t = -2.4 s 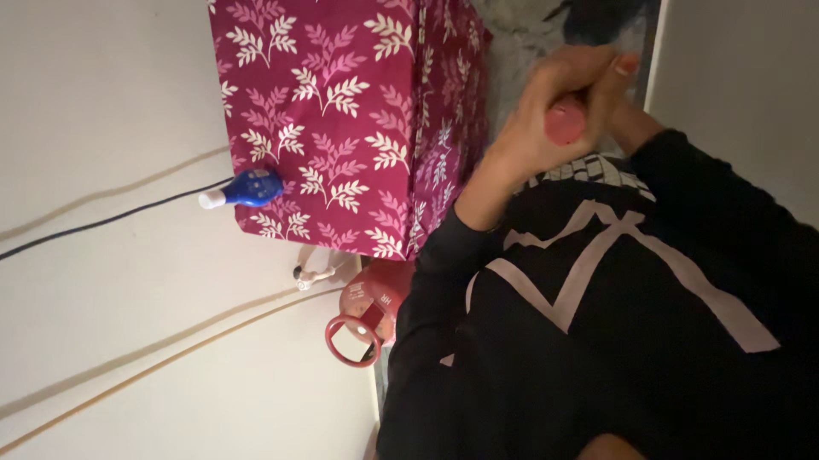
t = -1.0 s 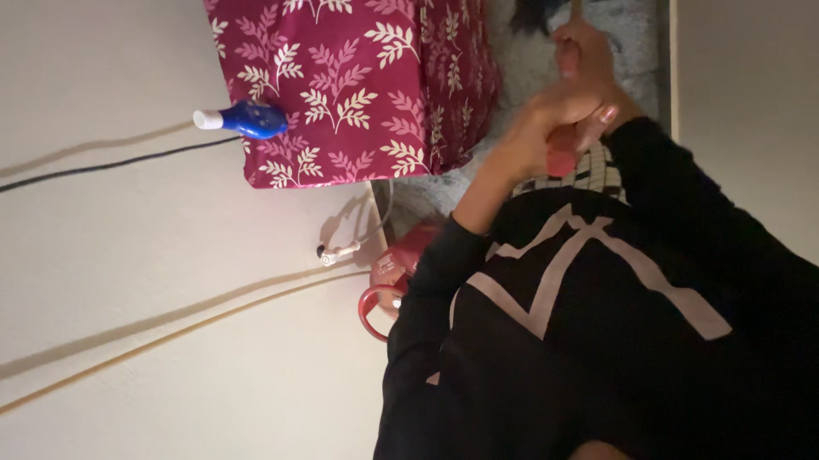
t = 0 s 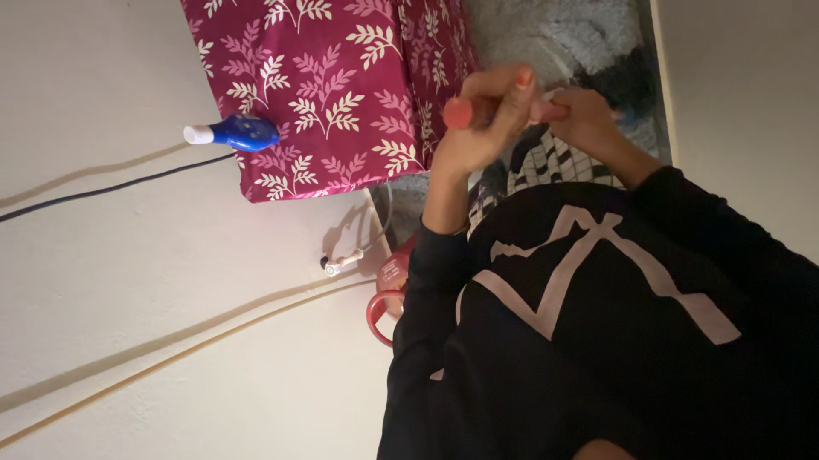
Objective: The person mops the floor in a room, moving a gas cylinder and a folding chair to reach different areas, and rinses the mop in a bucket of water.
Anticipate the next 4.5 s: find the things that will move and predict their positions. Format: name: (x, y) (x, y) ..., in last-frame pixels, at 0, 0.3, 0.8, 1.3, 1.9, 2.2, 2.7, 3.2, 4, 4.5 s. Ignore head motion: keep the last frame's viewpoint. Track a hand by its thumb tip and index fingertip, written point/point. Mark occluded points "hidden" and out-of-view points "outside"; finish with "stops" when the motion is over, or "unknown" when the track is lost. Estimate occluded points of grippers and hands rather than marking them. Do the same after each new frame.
red-handled string mop: (550, 111) (515, 96) (534, 163) (591, 253) (617, 288) (598, 265) (495, 326) (472, 360) (408, 381) (445, 333)
left hand: (529, 83)/(534, 114) (529, 118)/(529, 144) (588, 160)/(588, 160) (679, 320)/(659, 307) (685, 393)/(654, 381) (656, 401)/(637, 390) (572, 451)/(562, 437) (534, 459)/(530, 447) (489, 374)/(480, 367) (447, 370)/(444, 367)
right hand: (546, 120)/(555, 113) (504, 99)/(518, 91) (510, 127)/(520, 115) (570, 230)/(572, 209) (587, 225)/(592, 220) (573, 215)/(581, 212) (487, 266)/(496, 281) (485, 308)/(492, 326) (439, 406)/(392, 382) (432, 329)/(420, 306)

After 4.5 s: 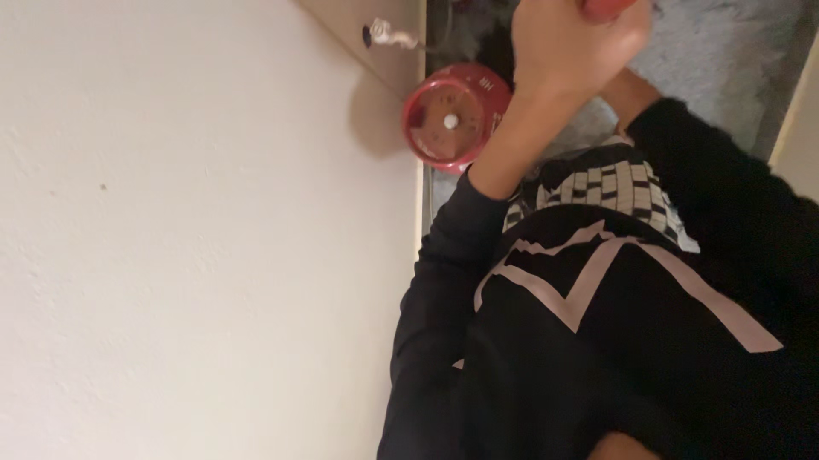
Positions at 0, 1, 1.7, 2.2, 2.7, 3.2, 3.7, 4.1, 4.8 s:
red-handled string mop: (599, 10) (749, 201) (727, 274) (738, 204) (689, 280) (653, 292) (580, 326) (584, 394) (489, 395)
left hand: outside/(617, 10) (790, 268)/(797, 267) (730, 308)/(732, 301) (721, 300)/(715, 289) (669, 286)/(673, 286) (721, 436)/(718, 437) (631, 450)/(632, 450) outside outside
right hand: (544, 53)/(529, 28) (707, 169)/(717, 162) (692, 241)/(689, 226) (708, 148)/(715, 146) (659, 253)/(662, 239) (610, 235)/(617, 238) (554, 278)/(553, 274) (574, 331)/(576, 334) (475, 342)/(470, 338)

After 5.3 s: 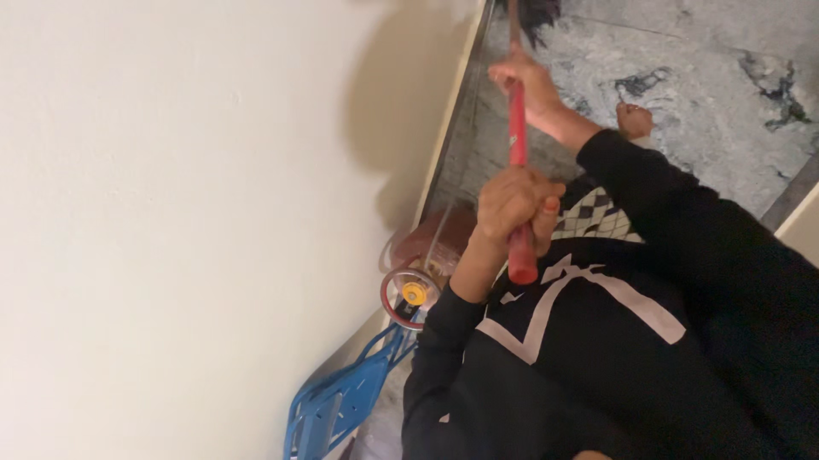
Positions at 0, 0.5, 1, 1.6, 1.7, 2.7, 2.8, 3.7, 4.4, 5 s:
red-handled string mop: (517, 100) (501, 144) (514, 244) (686, 199) (703, 204) (705, 366) (660, 358) (542, 388) (639, 389) (625, 404)
left hand: (545, 184)/(542, 195) (581, 244)/(578, 240) (709, 294)/(683, 284) (799, 333)/(801, 314) (808, 339)/(813, 317) outside (698, 459)/(708, 451) outside (619, 454)/(635, 456) (611, 429)/(633, 431)
right hand: (494, 73)/(489, 77) (487, 104)/(486, 121) (486, 213)/(482, 219) (641, 145)/(641, 141) (660, 148)/(662, 143) (665, 327)/(665, 311) (630, 323)/(627, 304) (527, 357)/(535, 342) (633, 335)/(636, 335) (616, 367)/(622, 361)

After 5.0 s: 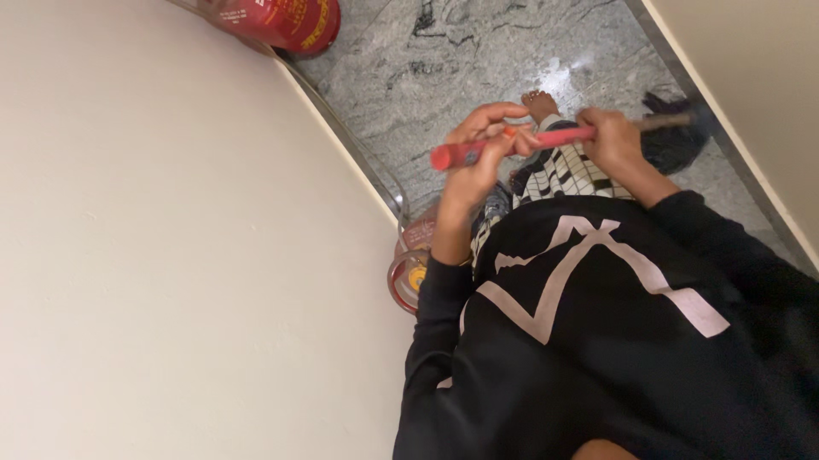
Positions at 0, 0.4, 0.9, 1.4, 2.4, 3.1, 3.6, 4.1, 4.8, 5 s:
red-handled string mop: (576, 133) (511, 89) (517, 128) (522, 164) (532, 283) (651, 304) (561, 342) (539, 429) (607, 375) (632, 371)
left hand: (507, 134)/(519, 113) (445, 168)/(449, 144) (417, 163)/(432, 148) (457, 208)/(456, 217) (607, 379)/(593, 377) (658, 405)/(665, 402) outside outside outside (613, 452)/(628, 454)
right hand: (585, 136)/(581, 126) (508, 74)/(506, 67) (524, 122)/(520, 116) (525, 154)/(531, 153) (506, 252)/(504, 251) (623, 253)/(627, 256) (533, 288)/(543, 288) (522, 376)/(516, 371) (586, 317)/(586, 312) (616, 331)/(617, 317)

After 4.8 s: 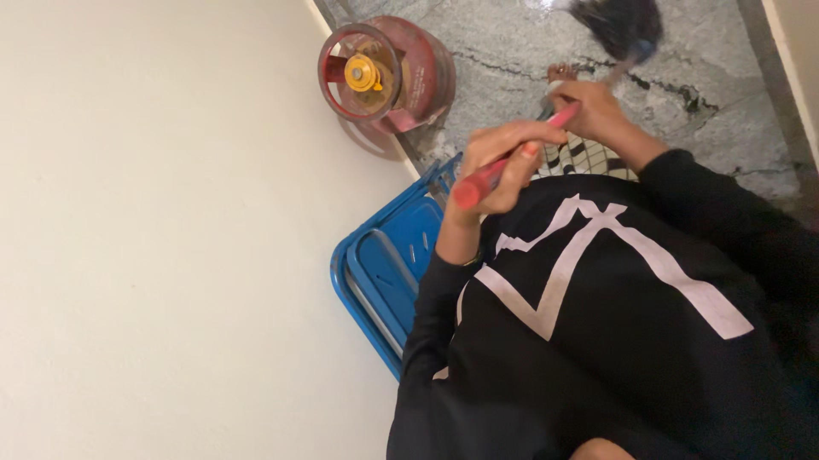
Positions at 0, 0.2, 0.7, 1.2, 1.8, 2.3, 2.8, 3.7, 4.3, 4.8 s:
red-handled string mop: (568, 112) (599, 116) (496, 138) (471, 172) (511, 19) (614, 65) (663, 139) (521, 144) (603, 261) (552, 264)
left hand: (534, 144)/(556, 137) (563, 128)/(583, 123) (468, 191)/(488, 172) (503, 186)/(503, 168) (519, 78)/(534, 59) (552, 93)/(569, 84) (610, 135)/(633, 133) (522, 217)/(539, 196) (607, 356)/(617, 340) (676, 359)/(673, 350)
right hand: (552, 100)/(552, 98) (585, 126)/(587, 112) (485, 138)/(478, 130) (473, 186)/(460, 179) (502, 20)/(492, 13) (602, 74)/(609, 71) (650, 140)/(650, 135) (497, 135)/(488, 131) (587, 235)/(577, 226) (516, 221)/(517, 216)

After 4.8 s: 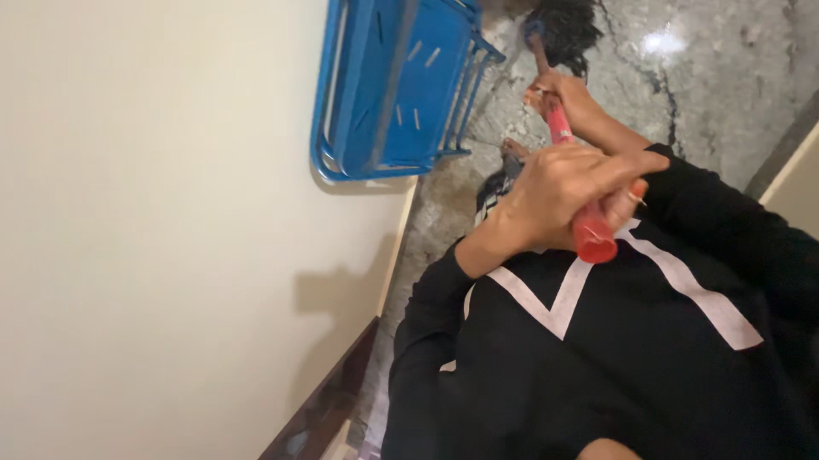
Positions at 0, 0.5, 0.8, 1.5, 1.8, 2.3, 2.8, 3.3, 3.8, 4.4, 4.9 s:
red-handled string mop: (555, 112) (527, 83) (519, 35) outside (514, 51) (522, 127) (490, 264) (499, 220) (491, 267) (495, 336) (413, 390)
left hand: (637, 190)/(667, 156) (574, 156)/(584, 99) (612, 108)/(599, 32) outside/(525, 7) outside/(509, 8) (508, 126)/(513, 144) (505, 408)/(503, 389) (527, 333)/(528, 340) (524, 377)/(515, 393) outside outside
right hand: (531, 92)/(534, 93) (498, 77)/(511, 63) (490, 45)/(499, 40) (471, 26)/(477, 19) (484, 46)/(489, 40) (521, 123)/(535, 112) (506, 233)/(485, 236) (500, 181)/(494, 182) (485, 222)/(479, 220) (505, 289)/(495, 282) (431, 324)/(419, 325)

